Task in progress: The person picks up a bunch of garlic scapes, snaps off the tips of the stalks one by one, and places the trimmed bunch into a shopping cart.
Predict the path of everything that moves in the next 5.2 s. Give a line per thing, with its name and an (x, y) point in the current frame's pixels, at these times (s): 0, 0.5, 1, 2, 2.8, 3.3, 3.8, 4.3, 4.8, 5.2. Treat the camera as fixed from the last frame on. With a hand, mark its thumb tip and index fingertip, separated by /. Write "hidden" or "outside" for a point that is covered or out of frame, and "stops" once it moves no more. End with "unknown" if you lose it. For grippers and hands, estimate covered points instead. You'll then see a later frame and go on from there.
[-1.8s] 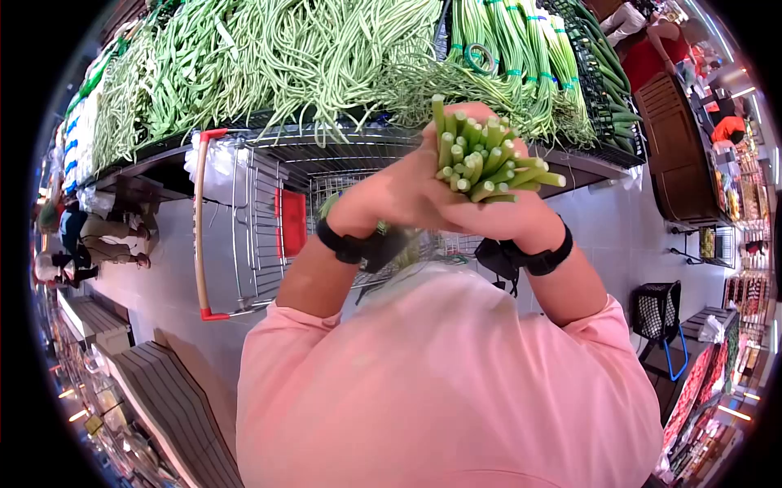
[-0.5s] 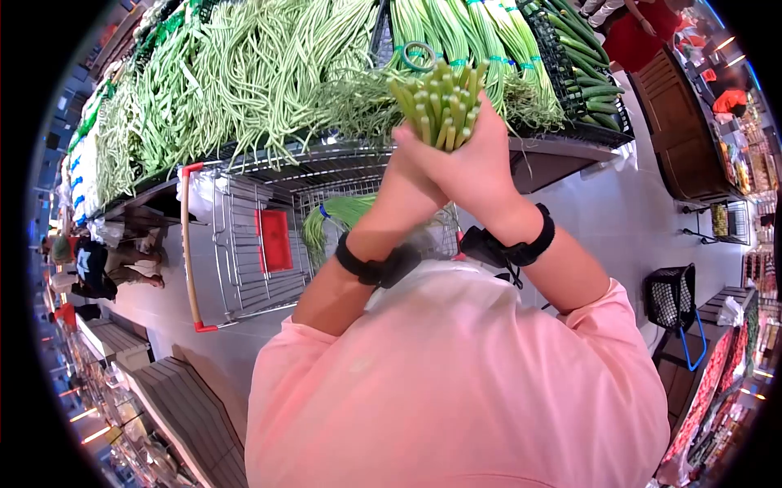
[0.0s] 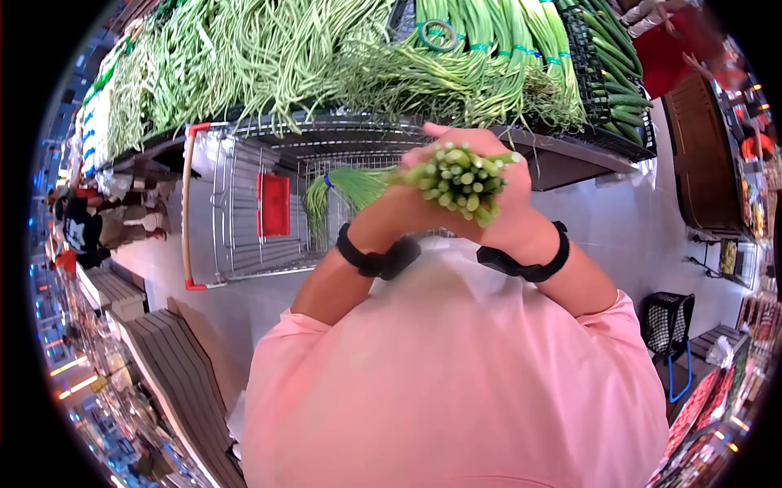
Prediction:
bunch of green garlic scapes: (455, 181) (357, 188) (343, 190) (448, 205) (369, 215) (392, 228) (436, 218) (409, 209) (374, 210) (392, 198)
left hand: (469, 222)/(481, 180) (389, 197)/(397, 169) (362, 211)/(369, 180) (460, 230)/(462, 206) (396, 246)/(403, 212) (401, 257)/(415, 230) (448, 254)/(460, 216) (431, 248)/(438, 211) (390, 247)/(407, 209) (409, 238)/(422, 201)
right hand: (416, 207)/(426, 133) (365, 199)/(343, 177) (339, 192)/(328, 161) (486, 209)/(483, 189) (389, 217)/(396, 210) (424, 240)/(430, 233) (458, 199)/(472, 195) (417, 188)/(433, 180) (384, 199)/(382, 179) (397, 218)/(409, 193)

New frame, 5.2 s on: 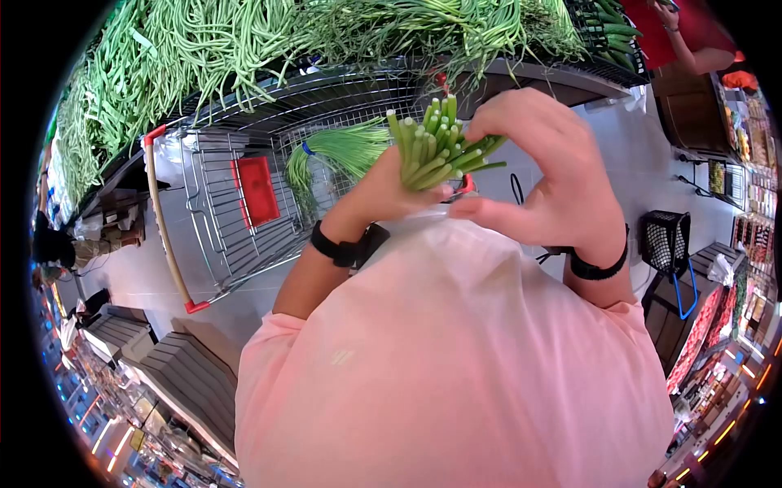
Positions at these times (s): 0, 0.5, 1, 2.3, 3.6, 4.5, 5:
bunch of green garlic scapes: (433, 149) (478, 128) (450, 139) (485, 130) (347, 135) (449, 105) (451, 114)
left hand: (448, 193)/(454, 148) (489, 167)/(486, 140) (467, 178)/(466, 142) (492, 172)/(495, 136) (392, 170)/(388, 127) (474, 168)/(474, 127) (493, 162)/(480, 113)
right hand: (469, 173)/(482, 139) (523, 122)/(537, 101) (501, 128)/(500, 116) (519, 112)/(538, 99) (375, 143)/(376, 113) (478, 105)/(485, 89) (479, 111)/(494, 90)

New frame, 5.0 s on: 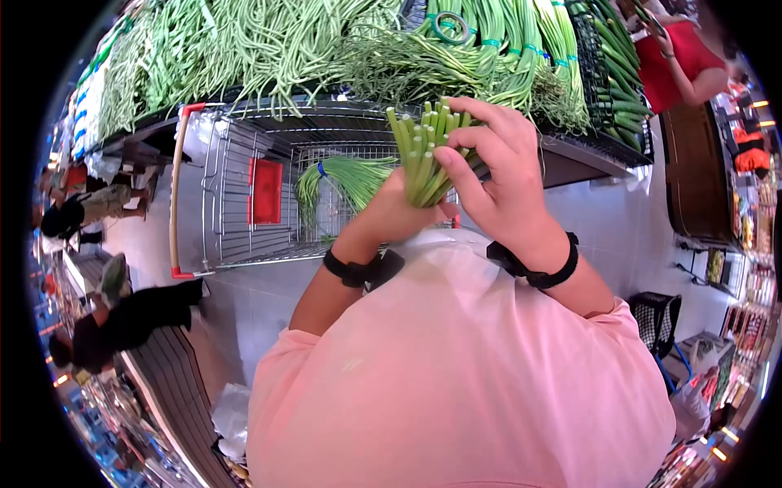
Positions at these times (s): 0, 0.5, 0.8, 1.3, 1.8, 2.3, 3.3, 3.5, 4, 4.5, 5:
bunch of green garlic scapes: (425, 159) (394, 168) (366, 165) (384, 170) (451, 148) (503, 150) (555, 164) (526, 161) (382, 117) (301, 121) (313, 125)
left hand: (459, 208)/(457, 165) (423, 217)/(422, 184) (396, 221)/(401, 183) (394, 232)/(418, 185) (461, 224)/(467, 184) (522, 216)/(525, 181) (552, 222)/(561, 177) (536, 213)/(536, 161) (413, 148)/(413, 127) (332, 155)/(336, 134) (339, 155)/(345, 124)
right hand: (440, 158)/(455, 142) (409, 184)/(424, 169) (373, 179)/(383, 164) (389, 168)/(410, 156) (476, 154)/(490, 127) (536, 155)/(617, 103) (541, 180)/(559, 127) (507, 184)/(520, 119) (376, 149)/(395, 73) (299, 140)/(283, 106) (293, 139)/(288, 118)

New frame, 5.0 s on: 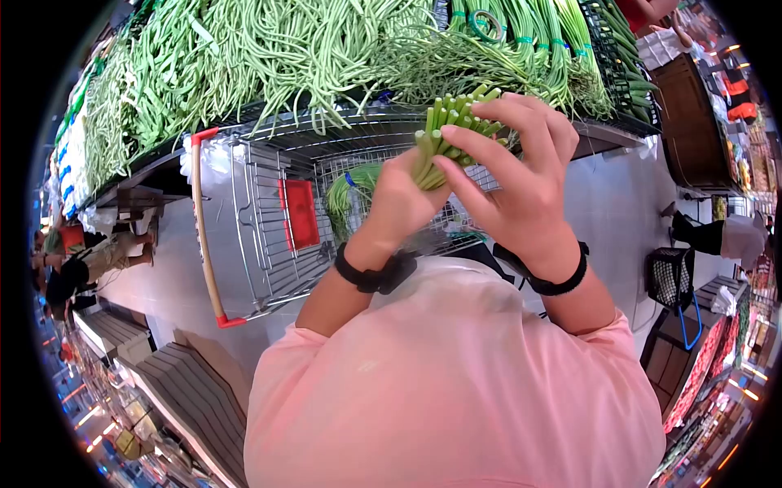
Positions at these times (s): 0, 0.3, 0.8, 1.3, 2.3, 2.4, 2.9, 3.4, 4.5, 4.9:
bunch of green garlic scapes: (445, 142) (475, 137) (552, 155) (618, 176) (596, 180) (587, 180) (519, 209) (514, 222) (619, 198) (617, 189)
left hand: (460, 170)/(456, 137) (479, 170)/(478, 140) (535, 177)/(529, 155) (599, 195)/(598, 173) (582, 193)/(577, 178) (570, 193)/(563, 182) (509, 214)/(508, 198) (496, 236)/(508, 207) (589, 201)/(592, 190) (590, 190)/(592, 184)
right hand: (449, 161)/(453, 137) (489, 168)/(502, 160) (589, 169)/(597, 160) (649, 190)/(657, 184) (633, 187)/(634, 180) (629, 190)/(628, 180) (562, 220)/(564, 212) (554, 229)/(559, 219) (650, 206)/(650, 191) (649, 191)/(642, 179)

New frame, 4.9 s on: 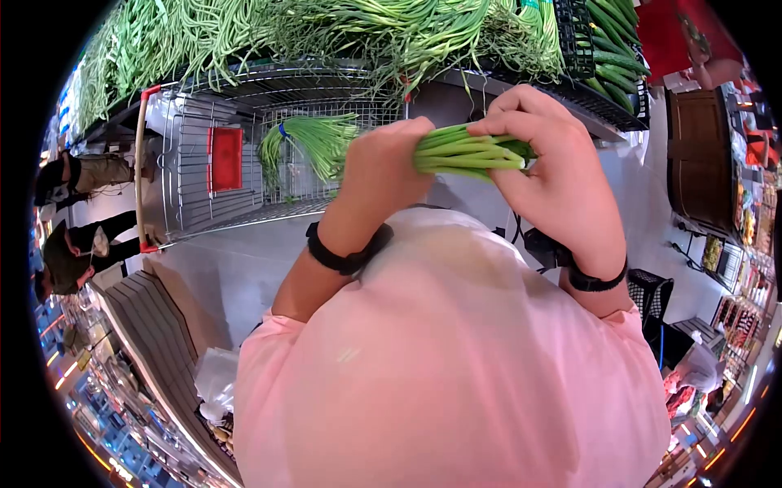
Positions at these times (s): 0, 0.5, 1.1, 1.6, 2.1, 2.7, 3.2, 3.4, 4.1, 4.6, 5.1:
bunch of green garlic scapes: (455, 151) (427, 149) (303, 145) (296, 165) (364, 171) (423, 167) (396, 174) (402, 168) (314, 157) (295, 170) (372, 172)
left hand: (429, 153)/(429, 143) (404, 157)/(403, 142) (315, 160)/(314, 142) (315, 170)/(308, 156) (378, 193)/(370, 163) (416, 179)/(413, 156) (411, 187)/(398, 163) (411, 188)/(401, 165) (343, 172)/(340, 148) (325, 189)/(332, 163) (385, 195)/(388, 168)
right hand: (504, 157)/(485, 133) (463, 144)/(445, 126) (298, 125)/(296, 104) (286, 166)/(278, 143) (377, 164)/(376, 143) (460, 161)/(457, 142) (425, 157)/(420, 137) (425, 156)/(427, 130) (320, 155)/(315, 135) (280, 170)/(284, 158) (395, 171)/(408, 160)

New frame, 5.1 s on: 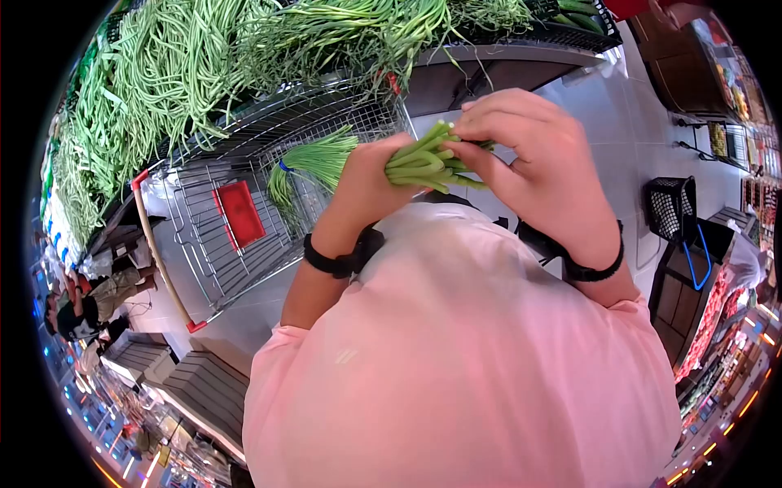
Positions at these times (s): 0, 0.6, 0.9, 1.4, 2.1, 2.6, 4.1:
bunch of green garlic scapes: (423, 161) (460, 151) (449, 148) (426, 127) (399, 156) (428, 125) (315, 149)
left hand: (433, 182)/(427, 155) (461, 166)/(452, 149) (455, 160)/(445, 142) (436, 156)/(429, 126) (406, 201)/(413, 170) (439, 152)/(442, 126) (341, 157)/(327, 149)
right hand: (458, 148)/(469, 135) (498, 127)/(502, 113) (482, 120)/(490, 105) (476, 112)/(469, 79) (365, 183)/(355, 119) (476, 120)/(478, 96) (337, 171)/(318, 135)

